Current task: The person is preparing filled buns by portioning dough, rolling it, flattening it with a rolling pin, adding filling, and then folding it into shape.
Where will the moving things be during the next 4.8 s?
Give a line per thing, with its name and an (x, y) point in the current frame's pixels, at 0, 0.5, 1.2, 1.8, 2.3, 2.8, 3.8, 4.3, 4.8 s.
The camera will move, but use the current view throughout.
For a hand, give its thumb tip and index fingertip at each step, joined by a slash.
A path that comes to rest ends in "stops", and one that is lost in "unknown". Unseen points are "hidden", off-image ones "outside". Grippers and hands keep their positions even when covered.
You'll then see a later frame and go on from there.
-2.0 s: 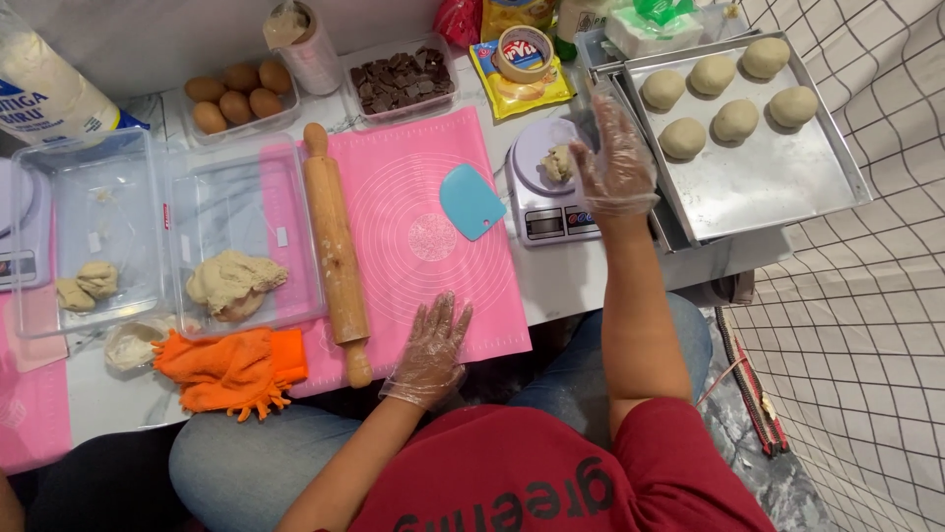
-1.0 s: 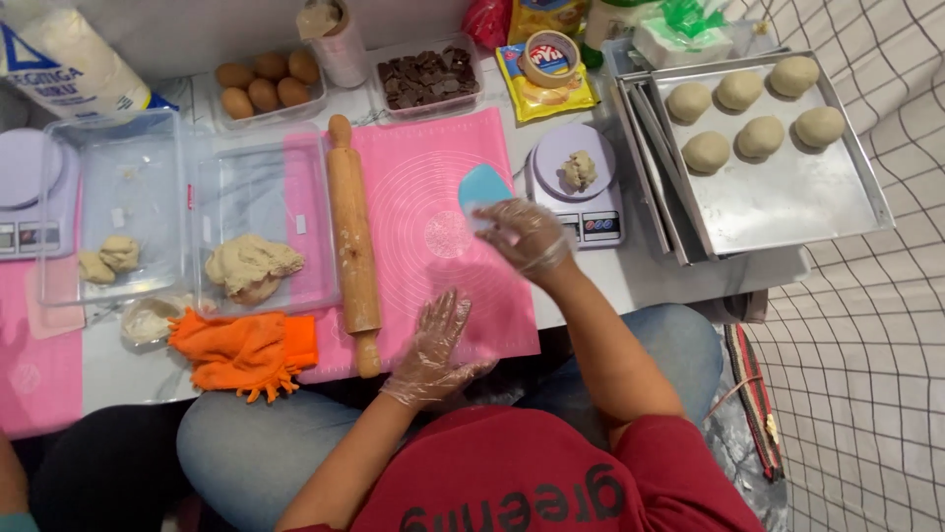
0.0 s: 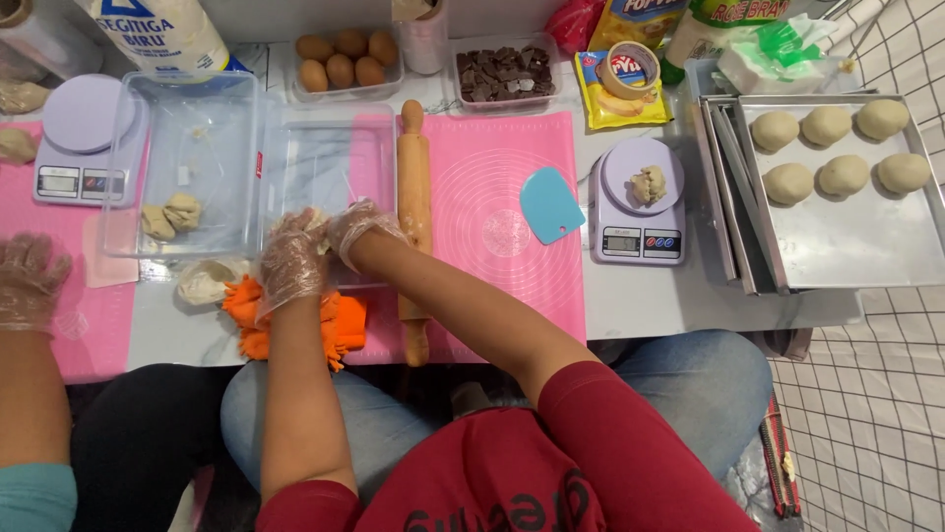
left hand: (332, 253)/(336, 226) (328, 255)/(330, 222) (329, 250)/(321, 221) (333, 253)/(324, 221) (376, 281)/(338, 238) (517, 352)/(518, 337) (544, 382)/(545, 382) (534, 365)/(537, 349) (503, 348)/(518, 340)
right hand: (343, 265)/(359, 244) (362, 250)/(361, 234) (643, 170)/(654, 180) (705, 214)/(752, 191) (573, 275)/(641, 242) (500, 295)/(577, 254) (605, 274)/(576, 223) (507, 285)/(552, 241) (604, 216)/(609, 202)

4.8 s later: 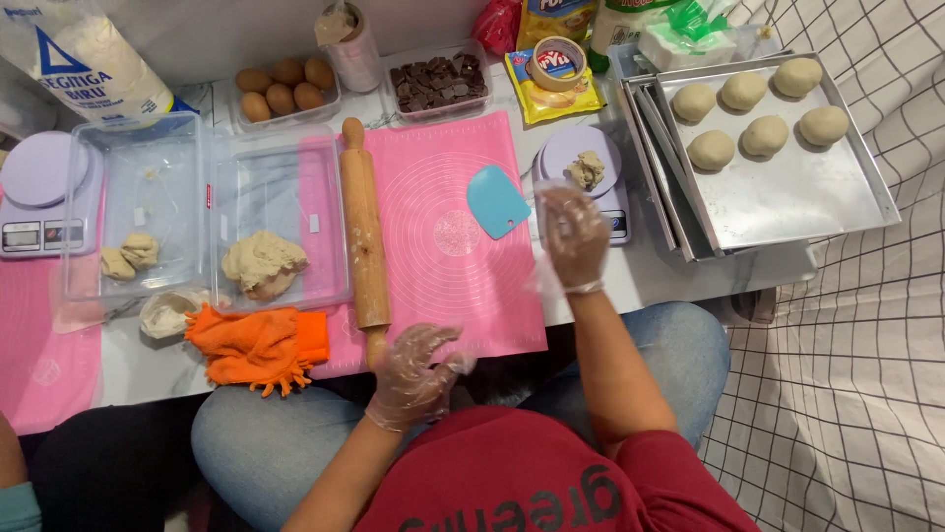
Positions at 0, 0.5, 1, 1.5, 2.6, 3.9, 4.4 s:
left hand: (443, 339)/(457, 329) (328, 294)/(315, 295) (331, 292)/(320, 291) (329, 298)/(317, 299) (447, 339)/(442, 326) (353, 321)/(338, 318) (253, 265)/(245, 264)
right hand: (541, 203)/(542, 189) (580, 170)/(585, 160) (592, 174)/(586, 166) (627, 163)/(644, 135) (442, 336)/(446, 319) (581, 166)/(587, 170) (606, 155)/(627, 129)

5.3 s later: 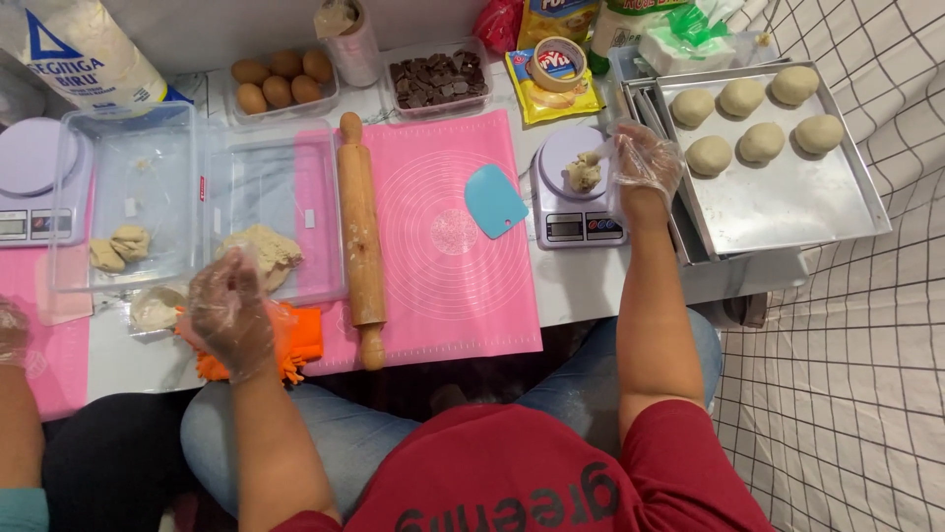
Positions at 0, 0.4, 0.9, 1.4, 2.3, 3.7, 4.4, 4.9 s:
left hand: (252, 262)/(243, 256) (378, 286)/(362, 279) (365, 294)/(353, 285) (452, 311)/(457, 292) (474, 321)/(462, 322) (231, 320)/(189, 256) (330, 292)/(311, 234) (528, 329)/(514, 298)
right hand: (608, 138)/(608, 132) (589, 151)/(577, 157) (651, 122)/(602, 131) (497, 254)/(555, 193) (527, 230)/(540, 195) (509, 309)/(529, 238) (434, 383)/(423, 363) (542, 237)/(586, 197)

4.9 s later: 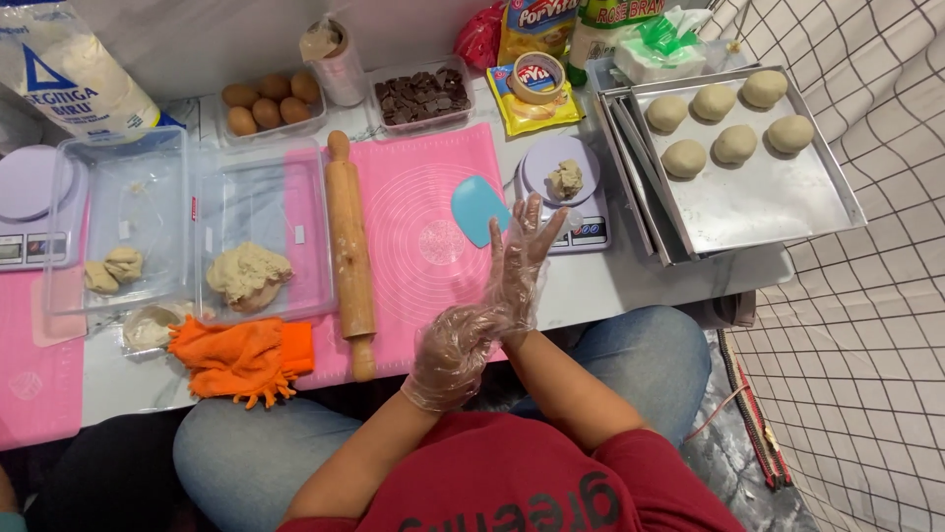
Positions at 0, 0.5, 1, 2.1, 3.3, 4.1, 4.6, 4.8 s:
left hand: (514, 334)/(497, 303) (497, 333)/(493, 323) (492, 370)/(460, 381) (365, 300)/(359, 299) (339, 305)/(335, 289) (441, 326)/(429, 316) (305, 293)/(296, 293) (241, 281)/(237, 292)
right hand: (521, 243)/(564, 203) (561, 256)/(561, 206) (502, 236)/(520, 191) (577, 186)/(579, 188) (586, 205)/(579, 194) (437, 328)/(440, 262) (467, 299)/(497, 228) (507, 280)/(552, 212)

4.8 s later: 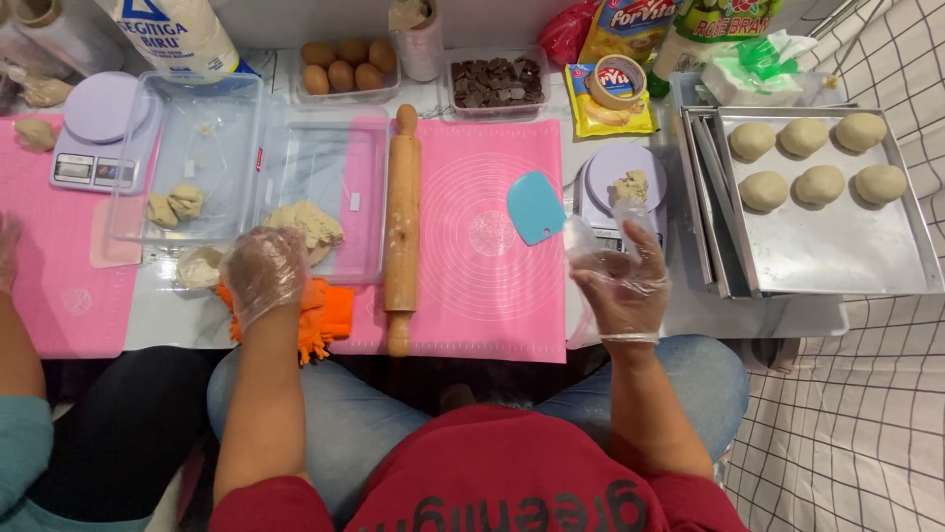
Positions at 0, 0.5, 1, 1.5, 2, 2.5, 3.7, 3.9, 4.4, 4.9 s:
blue plastic dough scraper: (536, 207) (536, 207) (536, 207) (536, 207) (536, 207) (528, 199) (533, 158) stops
left hand: (293, 235)/(288, 244) (302, 236)/(249, 200) (526, 360)/(508, 290) (545, 355)/(552, 345) (530, 330)/(526, 333) (499, 375)/(503, 312) (503, 351)/(520, 312) (505, 353)/(523, 316) (517, 369)/(513, 308) (500, 377)/(486, 315)
right hand: (567, 281)/(626, 221) (695, 263)/(800, 239) (627, 275)/(719, 241) (578, 270)/(620, 224) (614, 259)/(620, 215) (509, 229)/(520, 183) (549, 120)/(551, 119) (549, 117)/(554, 105) (618, 174)/(639, 152) (639, 167)/(639, 159)

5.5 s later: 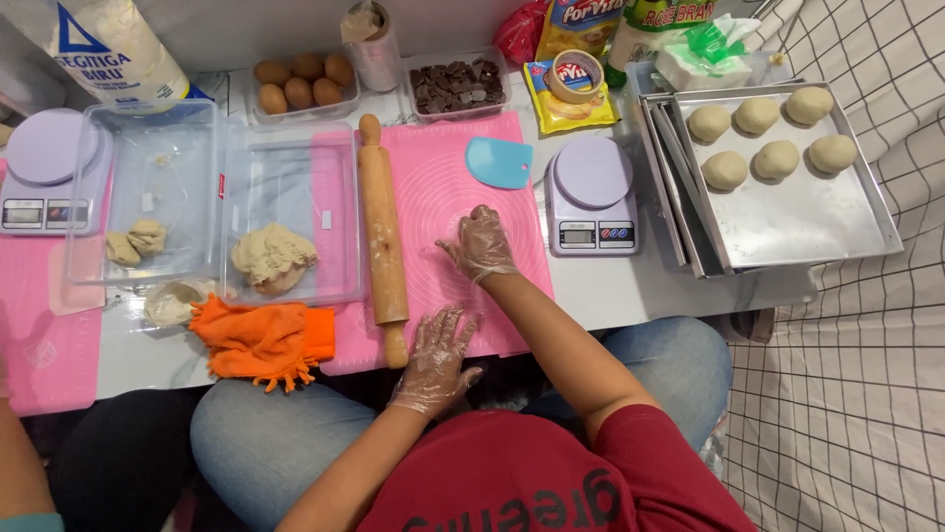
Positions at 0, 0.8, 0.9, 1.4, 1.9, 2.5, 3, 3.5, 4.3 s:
small dough portion: (478, 229) (479, 242) (469, 247) (473, 278) (489, 275) (471, 223) (449, 236) (457, 245) (479, 247)
left hand: (478, 375)/(472, 320) (478, 365)/(477, 319) (476, 364)/(476, 318) (477, 365)/(473, 324) (478, 351)/(478, 317) stops
right hand: (442, 248)/(465, 239) (442, 245)/(447, 228) (451, 254)/(456, 238) (450, 297)/(434, 255) (461, 277)/(459, 256) (436, 241)/(452, 225) (422, 249)/(423, 217) (440, 260)/(442, 241) (470, 237)/(462, 233)

